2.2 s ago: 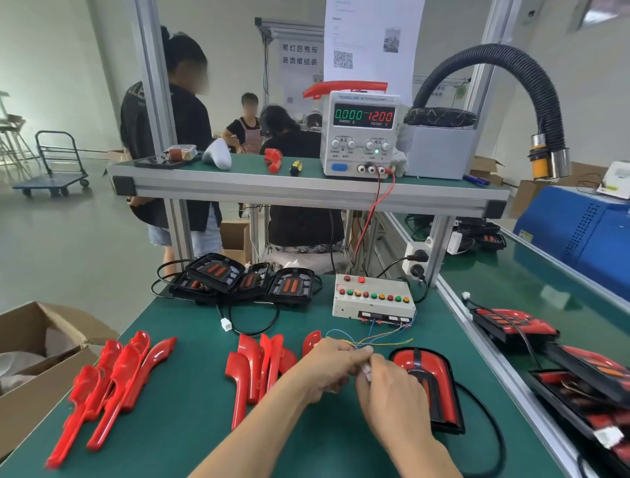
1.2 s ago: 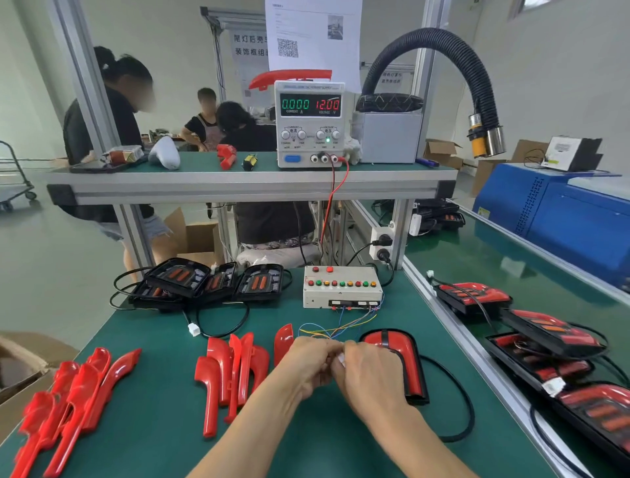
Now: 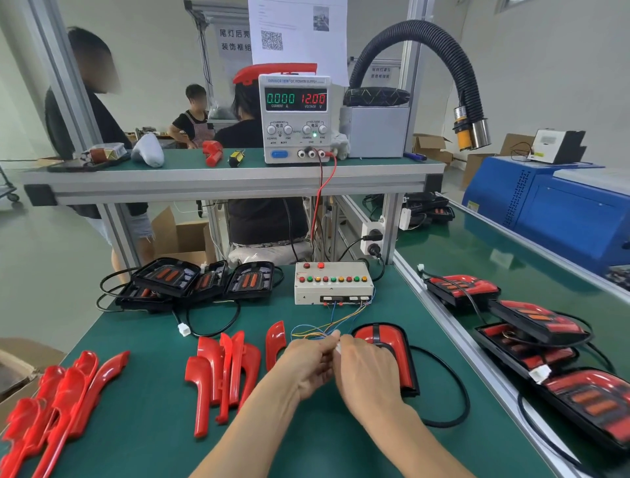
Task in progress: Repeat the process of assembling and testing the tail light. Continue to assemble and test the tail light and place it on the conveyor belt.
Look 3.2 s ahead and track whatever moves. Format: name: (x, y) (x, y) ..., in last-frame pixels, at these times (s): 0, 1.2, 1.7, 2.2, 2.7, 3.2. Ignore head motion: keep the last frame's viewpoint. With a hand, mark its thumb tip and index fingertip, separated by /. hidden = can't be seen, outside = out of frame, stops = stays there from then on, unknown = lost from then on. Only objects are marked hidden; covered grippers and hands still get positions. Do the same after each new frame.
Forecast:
red and black tail light with cable: (388, 357) (388, 357) (394, 362) outside (448, 474) outside
white test connector with colored wires: (337, 348) (339, 376) stops
left hand: (342, 335)/(339, 348) (318, 348)/(301, 362) (335, 415)/(325, 422) (376, 368)/(382, 375) (475, 394)/(450, 401) (419, 383)/(436, 382)
right hand: (341, 338)/(341, 340) (422, 362)/(425, 375) (413, 371)/(404, 380) outside/(422, 396) outside/(463, 406) outside

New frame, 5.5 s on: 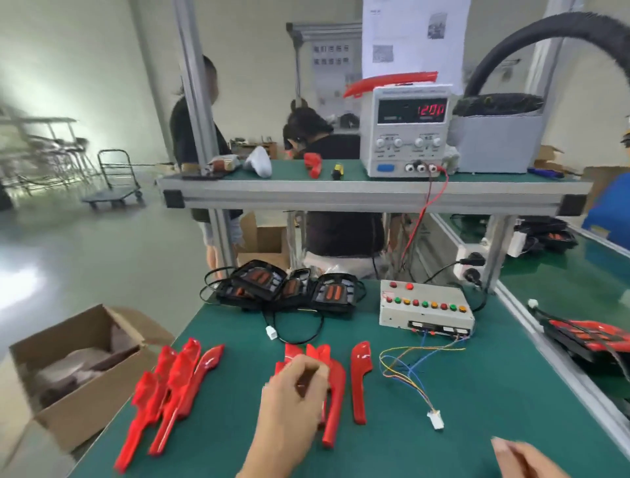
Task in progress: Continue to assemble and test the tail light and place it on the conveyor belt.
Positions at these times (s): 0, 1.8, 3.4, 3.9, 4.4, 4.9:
black tail light housing with cable: (258, 279) hidden hidden hidden (390, 428) (393, 438)
curved red plastic lens strip: (359, 379) (359, 379) (359, 379) (397, 369) (453, 353) (423, 410)

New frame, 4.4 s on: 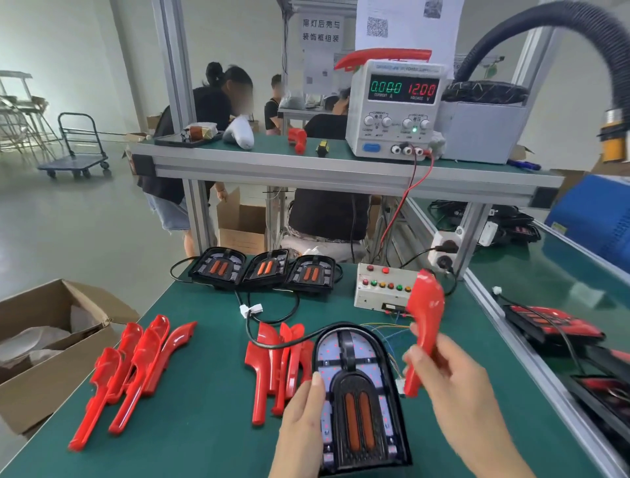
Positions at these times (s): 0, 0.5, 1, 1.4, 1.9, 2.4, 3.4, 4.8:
black tail light housing with cable: (358, 402) (361, 411) (360, 420) (362, 417) (362, 414) (361, 420) (363, 428) (362, 430)
curved red plastic lens strip: (423, 330) (392, 384) (383, 386) (385, 396) (385, 393) (379, 396) (382, 404) (385, 407)
left hand: (317, 379)/(325, 372) (323, 393)/(327, 385) (327, 400)/(334, 411) (323, 395)/(332, 385) (328, 398)/(344, 388) (332, 355)/(321, 339) (363, 362)/(349, 358) (360, 368)/(352, 356)
right hand: (410, 352)/(405, 338) (386, 408)/(392, 395) (386, 408)/(391, 379) (424, 413)/(411, 379) (407, 447)/(394, 406) (398, 455)/(393, 413) (405, 457)/(400, 411) (406, 447)/(398, 413)

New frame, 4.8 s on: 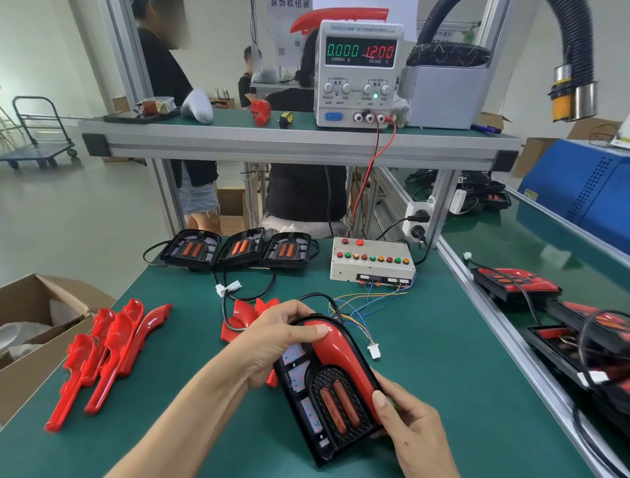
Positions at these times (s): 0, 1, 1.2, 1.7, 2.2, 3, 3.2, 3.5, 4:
black tail light housing with cable: (330, 389) (335, 393) (337, 394) (341, 397) (343, 396) (340, 397) (334, 379) (340, 382) (338, 400)
left hand: (327, 333)/(320, 323) (333, 336)/(329, 328) (335, 329)/(336, 333) (341, 330)/(345, 336) (345, 325)/(349, 334) (346, 351)/(339, 337) (322, 326)/(326, 326) (327, 328)/(329, 329) (328, 341)/(328, 334)
right hand: (372, 401)/(365, 371) (331, 340)/(332, 346) (334, 340)/(333, 342) (342, 335)/(334, 342) (347, 332)/(337, 340) (361, 360)/(352, 372) (386, 363)/(368, 394) (381, 391)/(370, 392) (369, 408)/(362, 403)

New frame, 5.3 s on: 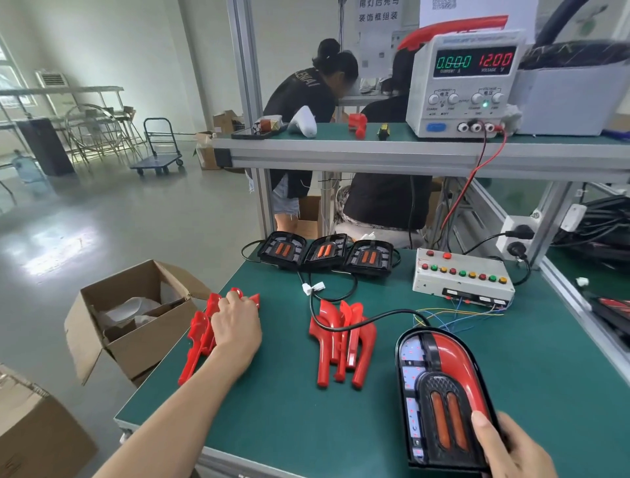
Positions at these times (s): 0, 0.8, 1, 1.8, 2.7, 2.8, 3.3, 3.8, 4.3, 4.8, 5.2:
black tail light housing with cable: (445, 404) (444, 399) (445, 399) (444, 401) (447, 400) (446, 401) (447, 403) (452, 403) (464, 362) (486, 367) (486, 370)
curved red plastic lens strip: (214, 325) (294, 320) (384, 378) (416, 371) (420, 375) (420, 376) (421, 382) (425, 396) (444, 374) (463, 382) (463, 384)
left hand: (248, 319)/(241, 307) (305, 321)/(294, 314) (398, 376)/(381, 349) (426, 399)/(413, 360) (427, 373)/(415, 347) (428, 373)/(414, 349) (433, 380)/(415, 353) (436, 375)/(414, 358) (445, 362)/(438, 355) (461, 358)/(457, 348) (434, 340)/(449, 340)
right hand: (467, 411)/(467, 434) (477, 412)/(470, 428) (482, 416)/(473, 432) (483, 416)/(473, 430) (488, 417)/(473, 426) (488, 417)/(471, 423) (488, 417)/(476, 431) (482, 417)/(474, 430) (467, 409)/(458, 425) (485, 409)/(477, 441) (497, 417)/(487, 458)

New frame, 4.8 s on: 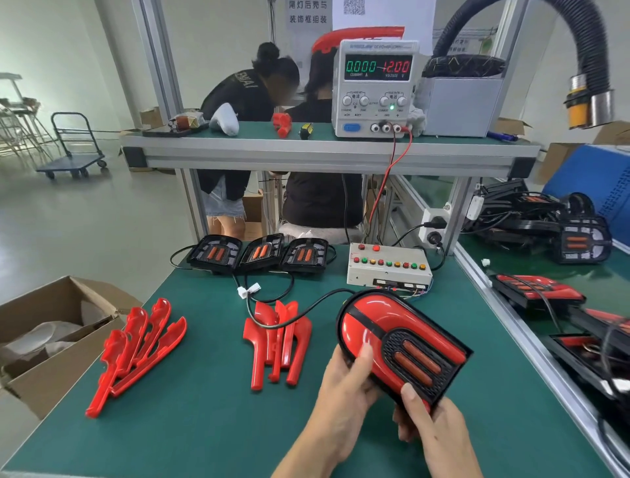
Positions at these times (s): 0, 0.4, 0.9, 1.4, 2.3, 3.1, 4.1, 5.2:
black tail light housing with cable: (402, 348) (401, 350) (400, 350) (396, 353) (404, 343) (396, 372) (477, 397) (501, 381)
curved red plastic lens strip: (379, 365) (379, 367) (378, 366) (369, 368) (382, 359) (370, 382) (453, 400) (474, 369)
left hand: (378, 342)/(378, 334) (355, 329)/(371, 326) (356, 325)/(371, 323) (344, 323)/(362, 323) (382, 340)/(375, 330) (379, 367)/(371, 344) (252, 301)/(251, 311) (396, 417)/(413, 403)
right hand: (403, 386)/(398, 416) (408, 392)/(406, 430) (410, 392)/(403, 423) (402, 398)/(393, 422) (413, 387)/(402, 404) (452, 383)/(437, 374) (513, 392)/(507, 400) (384, 400)/(382, 391)

